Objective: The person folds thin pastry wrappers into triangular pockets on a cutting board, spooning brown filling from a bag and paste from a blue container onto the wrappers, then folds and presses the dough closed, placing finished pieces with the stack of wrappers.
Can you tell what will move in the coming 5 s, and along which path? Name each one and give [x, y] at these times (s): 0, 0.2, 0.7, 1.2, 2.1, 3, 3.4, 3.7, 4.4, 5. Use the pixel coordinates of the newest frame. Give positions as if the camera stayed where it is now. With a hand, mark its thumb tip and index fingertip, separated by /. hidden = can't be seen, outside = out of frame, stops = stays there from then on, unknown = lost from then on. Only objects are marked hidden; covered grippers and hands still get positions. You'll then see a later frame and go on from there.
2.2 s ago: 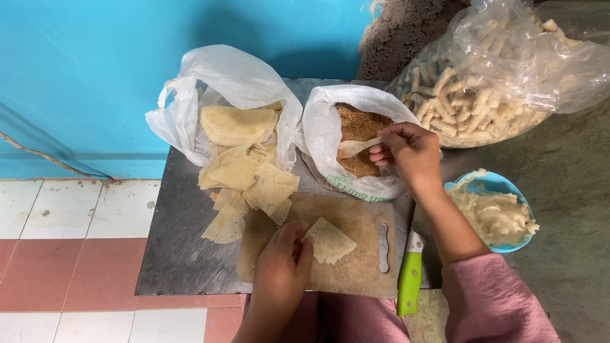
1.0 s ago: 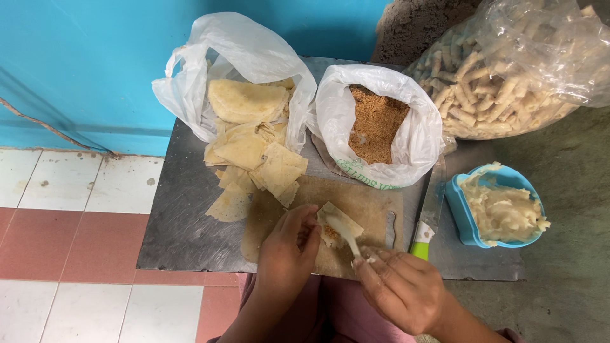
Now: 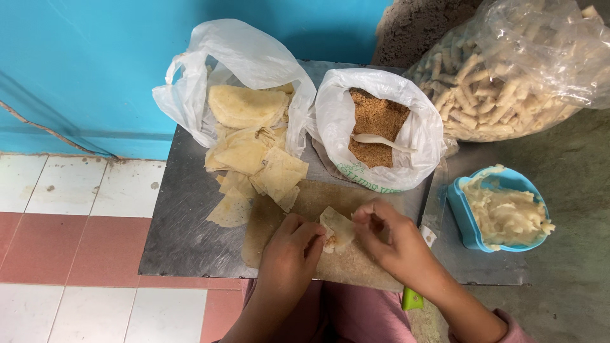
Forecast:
thin triangular pastry wrapper: [336, 231] [333, 230] [333, 231] [331, 227] [328, 222] [328, 223] [323, 223] [325, 220] [324, 204] [599, 16]
left hand: [320, 239]/[319, 232] [320, 238]/[319, 231] [322, 248]/[328, 236] [319, 258]/[326, 239] [318, 246]/[321, 234] [321, 235]/[318, 224] [320, 231]/[318, 218] [315, 237]/[321, 218] [306, 222]/[312, 192] [277, 210]/[267, 176]
right hand: [356, 231]/[357, 220] [349, 229]/[350, 210] [351, 253]/[341, 235] [341, 247]/[343, 235] [339, 246]/[337, 231] [335, 240]/[331, 222] [335, 235]/[329, 222] [333, 234]/[331, 220] [334, 222]/[328, 199] [574, 71]/[591, 70]

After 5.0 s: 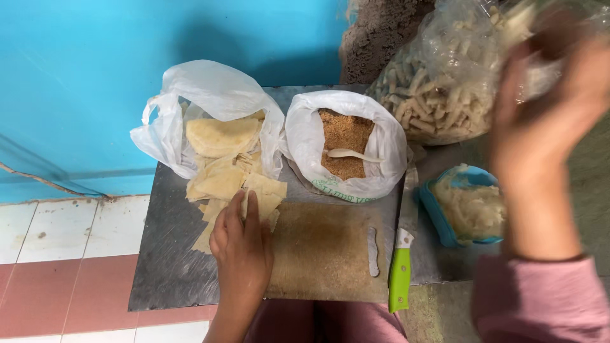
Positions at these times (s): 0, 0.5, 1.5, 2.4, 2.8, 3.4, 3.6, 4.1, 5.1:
thin triangular pastry wrapper: [266, 192] [266, 192] [278, 205] [303, 246] [332, 257] [334, 255] [334, 253] [328, 254] [318, 259]
left hand: [263, 228]/[250, 196] [230, 203]/[222, 183] [281, 223]/[269, 200] [292, 253]/[290, 241] [312, 259]/[310, 248] [319, 256]/[318, 235] [316, 256]/[314, 234] [306, 258]/[302, 236] [302, 258]/[294, 254]
right hand: [508, 72]/[520, 70] [329, 195]/[316, 177] [289, 198]/[279, 194] [307, 236]/[296, 222] [476, 232]/[468, 210] [486, 230]/[465, 224] [494, 225]/[473, 221] [498, 225]/[474, 216] [342, 255]/[311, 228]

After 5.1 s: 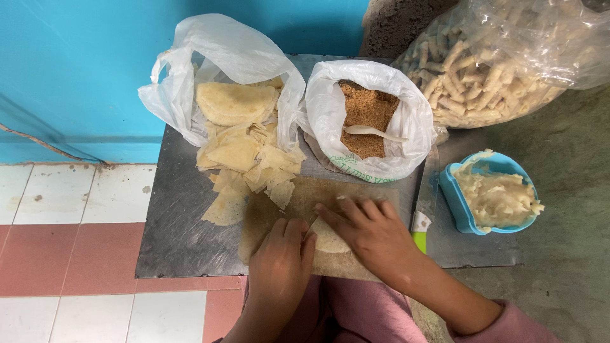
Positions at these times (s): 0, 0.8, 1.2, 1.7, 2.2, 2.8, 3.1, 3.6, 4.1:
white plastic spoon: [372, 131] [368, 128] [379, 132] [379, 129] [384, 135] [353, 234] [344, 244] [391, 136] [389, 131]
right hand: [353, 235]/[323, 206] [390, 143]/[385, 136] [395, 131]/[389, 125] [403, 123]/[394, 121] [416, 131]/[406, 127] [378, 249]/[372, 234] [369, 275]/[359, 260] [408, 150]/[403, 138] [420, 128]/[412, 127]

